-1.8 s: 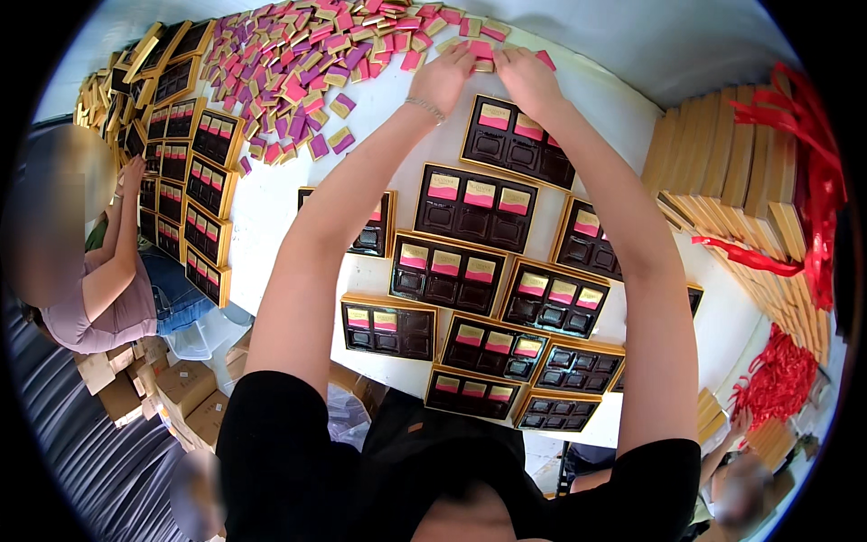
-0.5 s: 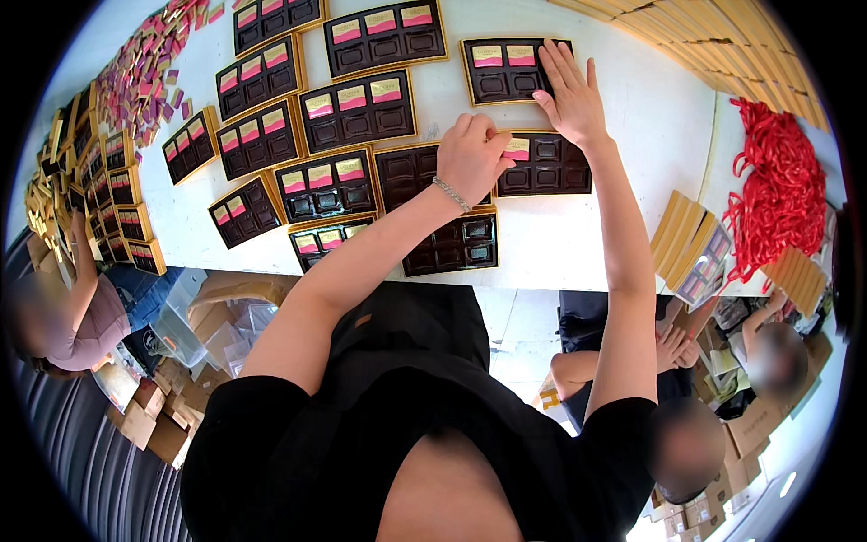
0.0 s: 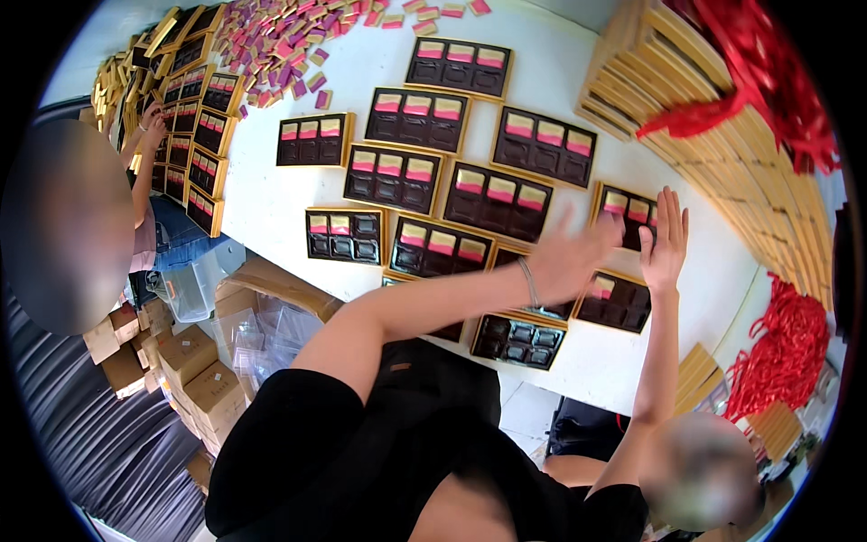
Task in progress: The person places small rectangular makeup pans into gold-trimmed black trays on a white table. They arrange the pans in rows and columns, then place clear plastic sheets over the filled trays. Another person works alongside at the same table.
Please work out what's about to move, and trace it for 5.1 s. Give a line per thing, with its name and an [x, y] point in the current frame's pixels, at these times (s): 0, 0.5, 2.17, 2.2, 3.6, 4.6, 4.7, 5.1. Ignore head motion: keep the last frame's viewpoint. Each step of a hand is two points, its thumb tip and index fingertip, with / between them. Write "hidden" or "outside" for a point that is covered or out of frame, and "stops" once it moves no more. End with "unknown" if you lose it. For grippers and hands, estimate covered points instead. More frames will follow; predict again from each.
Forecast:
pink and gold pan: hidden [462, 15] [633, 297] [629, 296] hidden hidden [627, 296] [627, 296]
pink and gold pan: hidden hidden hidden hidden outside [548, 169] [550, 265] [541, 272]
left hand: [591, 265]/[602, 220] [444, 15]/[446, 3] [601, 292]/[602, 277] [590, 284]/[591, 269] [414, 44]/[424, 30] [391, 23]/[399, 14] [378, 20]/[382, 16] [469, 191]/[473, 194]
right hand: [642, 220]/[658, 191] [486, 17]/[478, 4] [635, 291]/[637, 283] [633, 290]/[635, 282] outside [546, 182]/[550, 161] [552, 273]/[554, 249] [548, 288]/[543, 271]

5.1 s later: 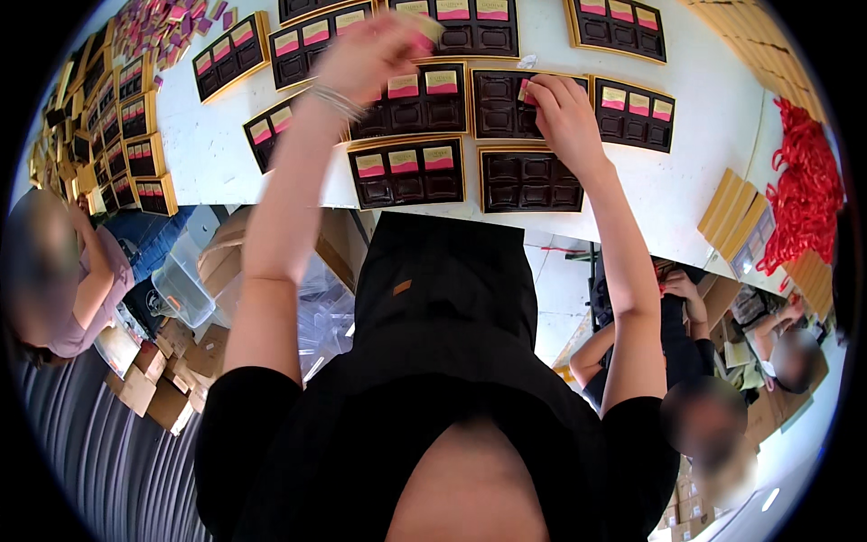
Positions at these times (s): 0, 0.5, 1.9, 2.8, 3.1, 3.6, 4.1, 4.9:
pink and gold pan: [421, 33] [493, 80] [501, 91] stops
left hand: [407, 14]/[415, 21] [496, 89]/[481, 65] [502, 168]/[505, 156] [506, 133]/[507, 84] [515, 109]/[534, 84] [538, 97]/[542, 80] [506, 55]/[507, 27] outside
right hand: [544, 109]/[531, 88] [541, 93]/[533, 77] [533, 103]/[532, 78] [576, 80]/[579, 75] [566, 112]/[570, 83] [571, 116]/[563, 81] [539, 108]/[543, 75] [581, 117]/[597, 88]

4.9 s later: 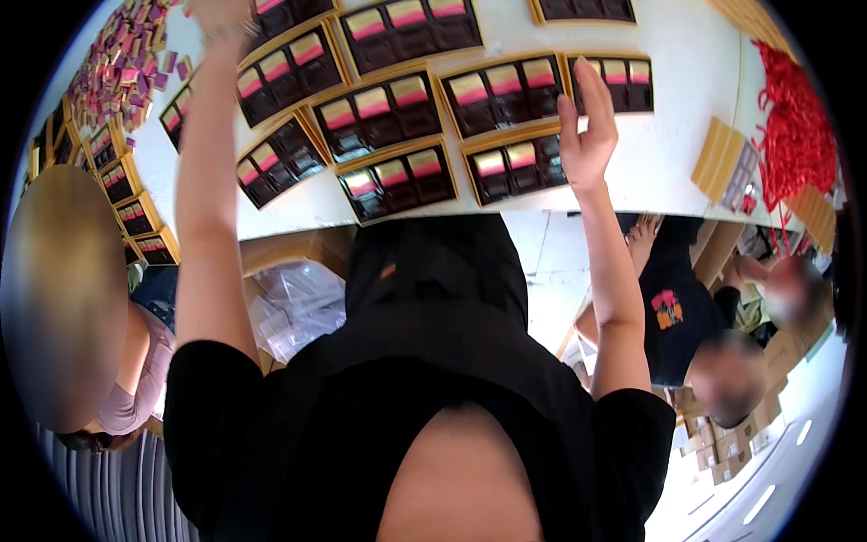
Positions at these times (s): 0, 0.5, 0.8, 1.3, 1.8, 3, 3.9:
purple and gold pan: hidden hidden hidden hidden [143, 97] [216, 153] [199, 133]
left hand: outside [536, 191]/[530, 142] [527, 185]/[525, 139] [528, 187]/[530, 137] [149, 107]/[146, 105] [186, 148]/[183, 147] [192, 130]/[181, 143]
right hand: [552, 97]/[564, 66] [564, 140]/[560, 130] [518, 170]/[540, 128] [510, 95]/[521, 48] [257, 19]/[231, 22] [213, 115]/[187, 105] [216, 131]/[193, 119]

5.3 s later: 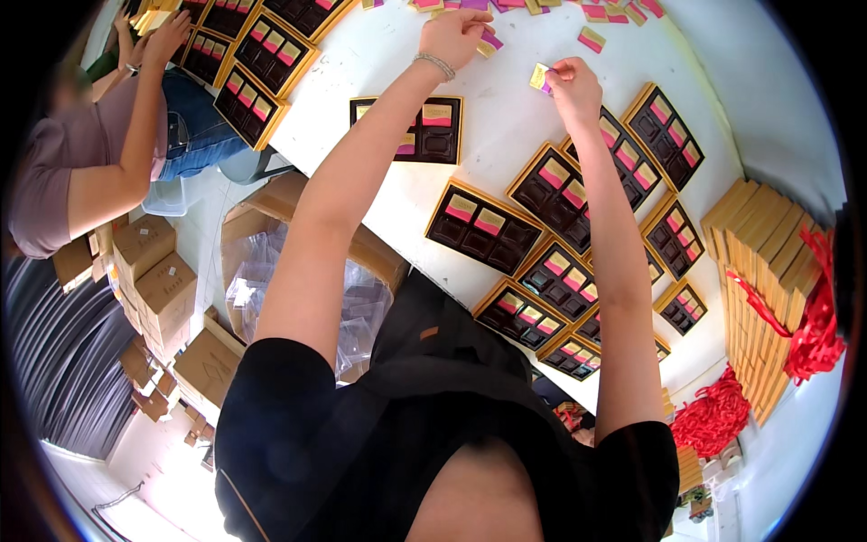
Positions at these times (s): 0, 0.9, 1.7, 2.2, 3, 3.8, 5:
gold-trimmed black tray: [485, 228] [485, 228] [485, 228] [485, 228] [485, 228] [485, 228] [467, 213]
purple and gold pan: [543, 79] [436, 150] [424, 130] stops
purple and gold pan: [488, 41] [449, 232] [451, 231] [451, 231] [451, 231] [451, 231] hidden
purple and gold pan: hidden hidden hidden [490, 36] [446, 224] [428, 220] hidden
purple and gold pan: hidden hidden hidden [516, 78] hidden [474, 245] [495, 243]
left hand: [482, 31]/[489, 22] [445, 230]/[434, 216] [433, 24]/[433, 9] [490, 44]/[490, 27] [452, 219]/[449, 205] [424, 202]/[416, 196] [470, 245]/[483, 214]
right hand: [551, 74]/[551, 60] [450, 138]/[446, 122] [475, 44]/[477, 21] [524, 72]/[528, 55] [496, 92]/[493, 81] [476, 263]/[477, 236] [497, 244]/[503, 217]

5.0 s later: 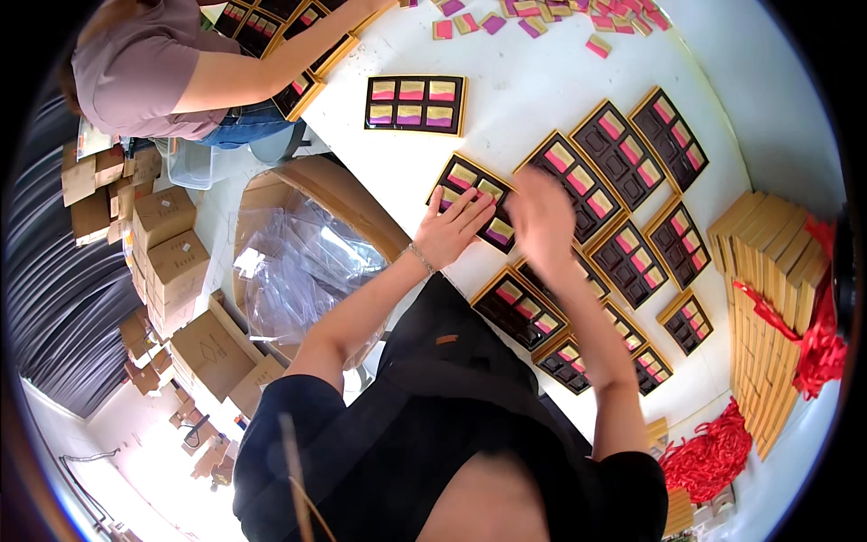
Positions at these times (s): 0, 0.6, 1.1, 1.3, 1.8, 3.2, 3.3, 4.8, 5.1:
gold-trimmed black tray: [475, 202] [448, 167] [459, 148] [468, 148] stops
gold-trimmed black tray: [669, 140] [669, 140] [669, 140] [669, 140] [669, 140] [669, 140] [669, 140] [666, 131] [691, 115]
purple and gold pan: hidden [410, 174] [423, 164] [424, 163] [427, 161] [427, 161] [427, 161] hidden hidden
purple and gold pan: [500, 232] [472, 183] [489, 158] stops
purple and gold pan: hidden hidden hidden hidden hidden [636, 116] [637, 116] hidden [674, 103]
purple and gold pan: hidden hidden hidden hidden hidden [661, 140] [662, 140] [663, 141] [692, 126]
left hand: [476, 235]/[491, 204] [454, 206]/[453, 166] [477, 183]/[469, 145] [480, 156]/[467, 116] [500, 42]/[515, 30] [636, 104]/[630, 98] [636, 105]/[631, 98] [630, 159]/[649, 124] [565, 42]/[564, 18]
right hand: [501, 228]/[508, 200] [476, 48]/[472, 37] [519, 90]/[519, 79] [527, 90]/[528, 79] [492, 143]/[498, 122] [654, 154]/[659, 138] [654, 155]/[659, 140] [650, 174]/[675, 162] [680, 152]/[704, 142]

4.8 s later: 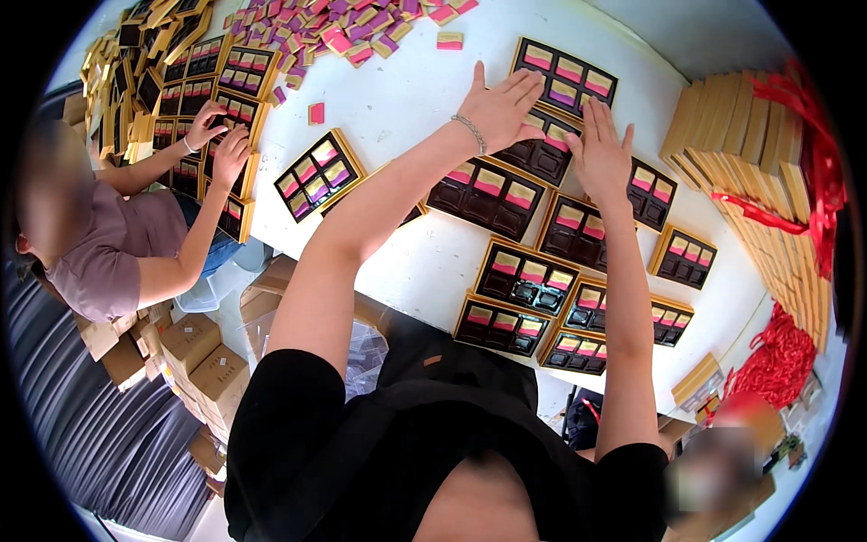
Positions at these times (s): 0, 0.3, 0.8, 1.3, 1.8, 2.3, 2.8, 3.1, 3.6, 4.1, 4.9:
gold-trimmed black tray: [564, 79] [583, 45] [595, 47] stops
gold-trimmed black tray: [534, 145] [534, 145] [534, 145] [534, 145] [534, 145] [534, 145] [534, 145] [534, 145] [524, 134] [537, 122] [543, 73]
purple and gold pan: [562, 92] [588, 56] [596, 49] stops
purple and gold pan: hidden hidden [408, 93] [420, 115] [491, 130] stops
purple and gold pan: hidden hidden hidden [508, 97] [526, 138] [529, 137] [521, 148] [524, 147] [524, 148] hidden hidden
purple and gold pan: hidden hidden [431, 79] [431, 79] [431, 79] [431, 79] [451, 101] [560, 165] hidden hidden hidden
left hand: [539, 130]/[541, 84] [425, 51]/[412, 29] [409, 105]/[407, 74] [433, 122]/[433, 103] [489, 116]/[509, 109] [459, 113]/[470, 93] [460, 107]/[456, 94] [508, 150]/[505, 128] [510, 198]/[515, 145] [522, 180]/[524, 116] [396, 67]/[392, 42]
right hand: [569, 132]/[590, 104] [591, 91]/[610, 64] [412, 22]/[409, 8] [505, 97]/[500, 86] [525, 133]/[518, 117] [536, 140]/[541, 135] [522, 164]/[528, 142] [559, 153]/[560, 141] [521, 188]/[543, 160] [521, 171]/[542, 134] [499, 84]/[509, 47]

